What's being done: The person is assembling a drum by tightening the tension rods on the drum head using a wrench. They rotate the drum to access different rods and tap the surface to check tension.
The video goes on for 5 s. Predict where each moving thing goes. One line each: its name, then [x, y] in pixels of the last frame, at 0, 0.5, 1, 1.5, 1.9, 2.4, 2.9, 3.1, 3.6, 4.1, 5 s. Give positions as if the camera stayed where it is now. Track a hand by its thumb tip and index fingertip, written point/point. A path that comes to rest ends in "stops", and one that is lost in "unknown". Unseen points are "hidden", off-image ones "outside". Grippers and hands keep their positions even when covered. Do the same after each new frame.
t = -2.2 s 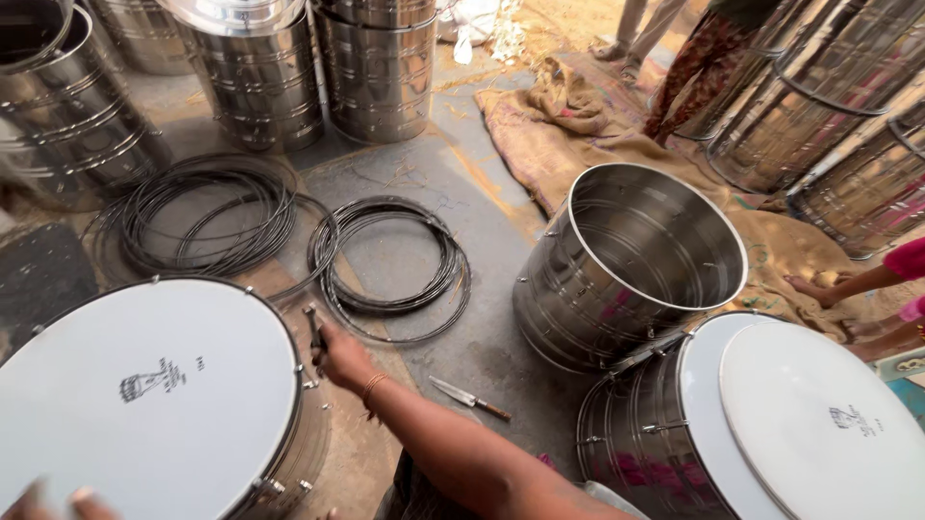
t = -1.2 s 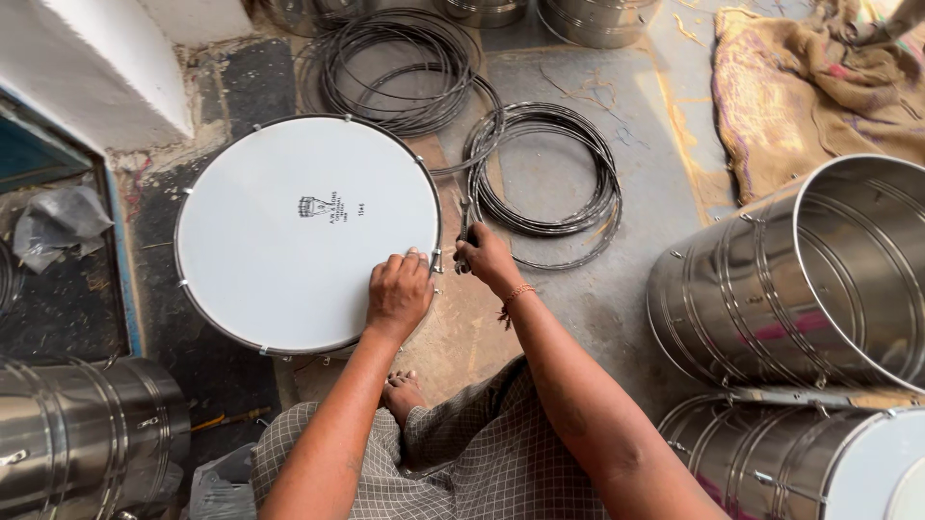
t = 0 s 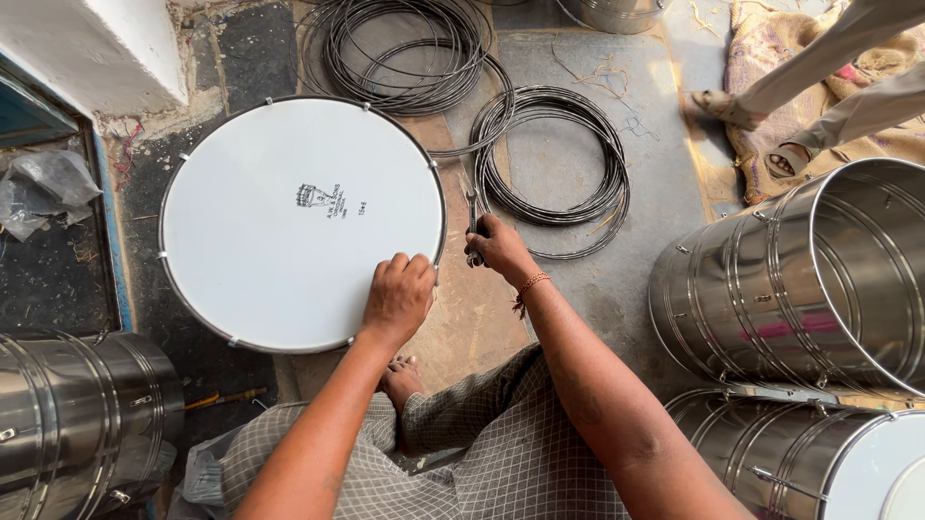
steel drum with white printed head: [302, 224] [307, 239] [294, 240] [297, 240] [294, 228] [278, 204] [267, 203] [287, 198] [275, 197] [314, 176] [313, 186]
metal wrench: [473, 227] [502, 214] outside [823, 179] [643, 263] outside outside [802, 157] [500, 291] outside [572, 286]
left hand: [424, 285]/[424, 281] [395, 348]/[397, 327] [397, 286]/[384, 274] [261, 273]/[207, 262] [223, 269]/[149, 292] [213, 252]/[132, 266] [197, 239]/[110, 241] [210, 227]/[126, 223] [191, 208]/[157, 219] [287, 178]/[228, 150] [368, 260]/[358, 250]
right hand: [469, 235]/[474, 238] [500, 221]/[502, 222] outside/[922, 154] [816, 162]/[804, 164] [651, 296]/[631, 267] [776, 483]/[740, 426] outside [792, 158]/[788, 152] [504, 313]/[512, 304] outside [572, 302]/[581, 292]

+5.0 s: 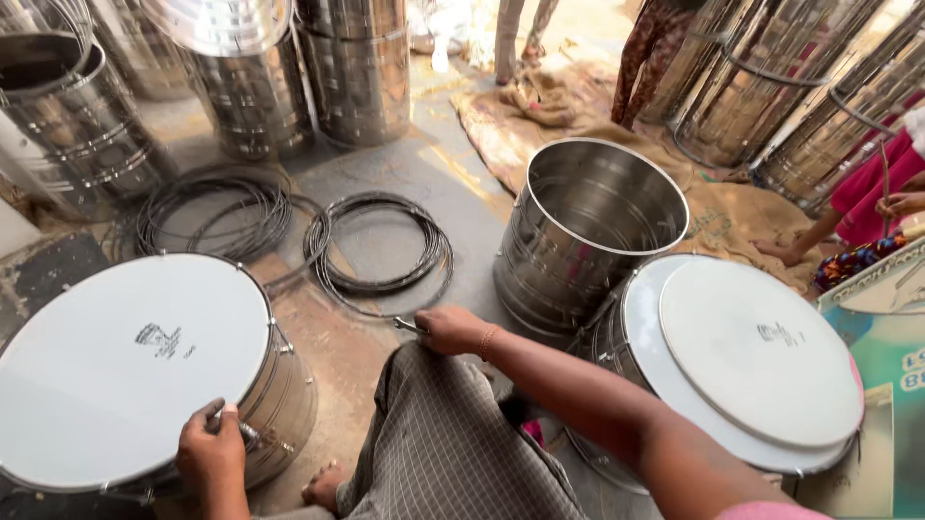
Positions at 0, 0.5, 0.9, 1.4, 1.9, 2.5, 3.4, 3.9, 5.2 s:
metal wrench: [413, 326] [420, 330] [420, 330] [418, 324] [421, 323] [432, 293] [426, 298] [423, 300] [433, 276]
left hand: [231, 408]/[220, 406] [246, 399]/[237, 397] [253, 397]/[245, 394] [254, 394]/[248, 391] stops
right hand: [419, 338]/[424, 328] [425, 341]/[432, 332] [426, 343]/[432, 332] [425, 338]/[433, 328] [425, 331]/[434, 326] [430, 303]/[444, 308] [428, 310]/[438, 310] [426, 312]/[436, 312] [430, 278]/[437, 285]

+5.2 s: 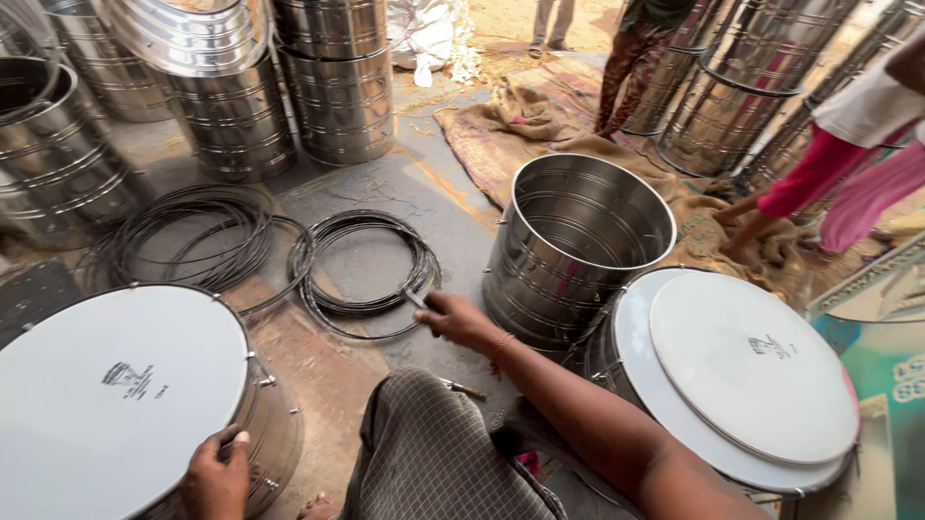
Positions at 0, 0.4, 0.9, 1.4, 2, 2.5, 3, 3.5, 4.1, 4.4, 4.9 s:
steel drum with white printed head: [124, 404] [100, 440] [155, 396] [74, 464] [105, 439] [105, 435] [105, 432] [100, 441] [105, 437] [99, 438] [101, 447]
metal wrench: [421, 305] [642, 123] [398, 348] [359, 391] [289, 455] [313, 397] [296, 432] [318, 424] [289, 456] [305, 396] [296, 450]
left hand: [243, 434]/[234, 431] [237, 452]/[226, 449] [246, 413]/[235, 403] [231, 386]/[202, 381] [272, 371]/[217, 343] stops
right hand: [418, 308]/[425, 314] [630, 159]/[603, 172] [391, 354]/[397, 359] [361, 399]/[367, 400] [284, 464]/[287, 457] [313, 403]/[322, 401] [291, 441]/[296, 444] [320, 429]/[329, 434] [282, 452]/[285, 456] [308, 407]/[318, 409] [292, 453]/[297, 457]

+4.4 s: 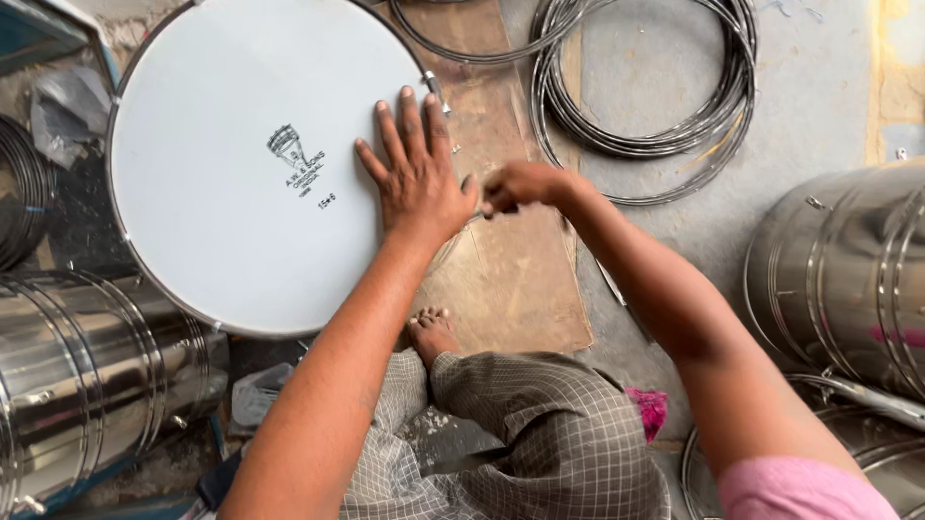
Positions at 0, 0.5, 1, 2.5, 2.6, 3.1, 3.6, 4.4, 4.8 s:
steel drum with white printed head: [277, 166] [278, 177] [277, 178] [268, 173] [267, 175] [279, 167] [285, 189] [297, 184] [298, 177]
metal wrench: [488, 207] [455, 271] [497, 208] [468, 274] [459, 280] [496, 185] [530, 305] [477, 307] [458, 307]
left hand: [470, 190]/[427, 109] [467, 185]/[425, 108] [474, 191]/[427, 108] [470, 182]/[425, 100] [469, 182]/[425, 101] [480, 180]/[432, 98] [479, 180]/[427, 117] [459, 293]/[419, 210] [460, 294]/[422, 208]
right hand: [486, 224]/[493, 228] [451, 273]/[453, 276] [493, 212]/[503, 218] [457, 276]/[455, 272] [452, 280]/[449, 274] [496, 209]/[501, 212] [527, 319]/[534, 311] [385, 332]/[387, 323] [454, 312]/[462, 318]

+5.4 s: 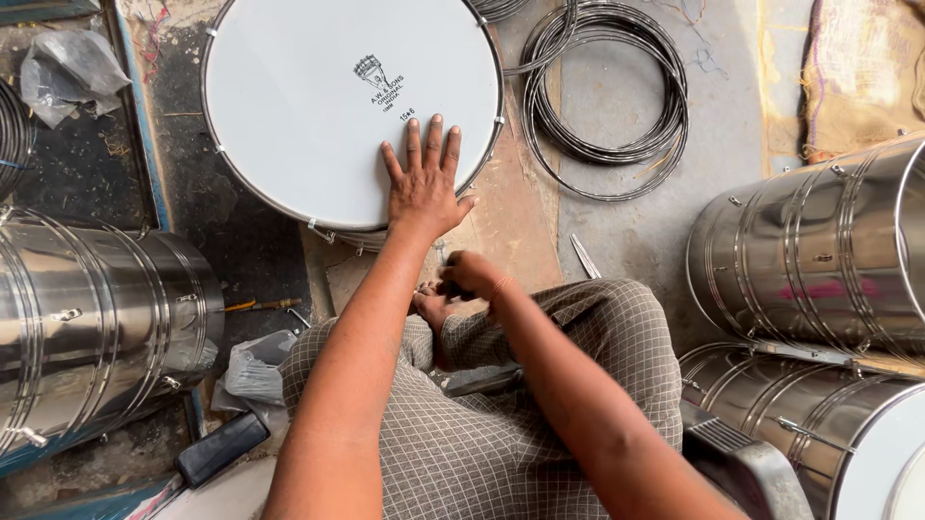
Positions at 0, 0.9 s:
metal wrench: [444, 269] [458, 241]
right hand: [444, 271]/[446, 280] [454, 247]/[464, 255]

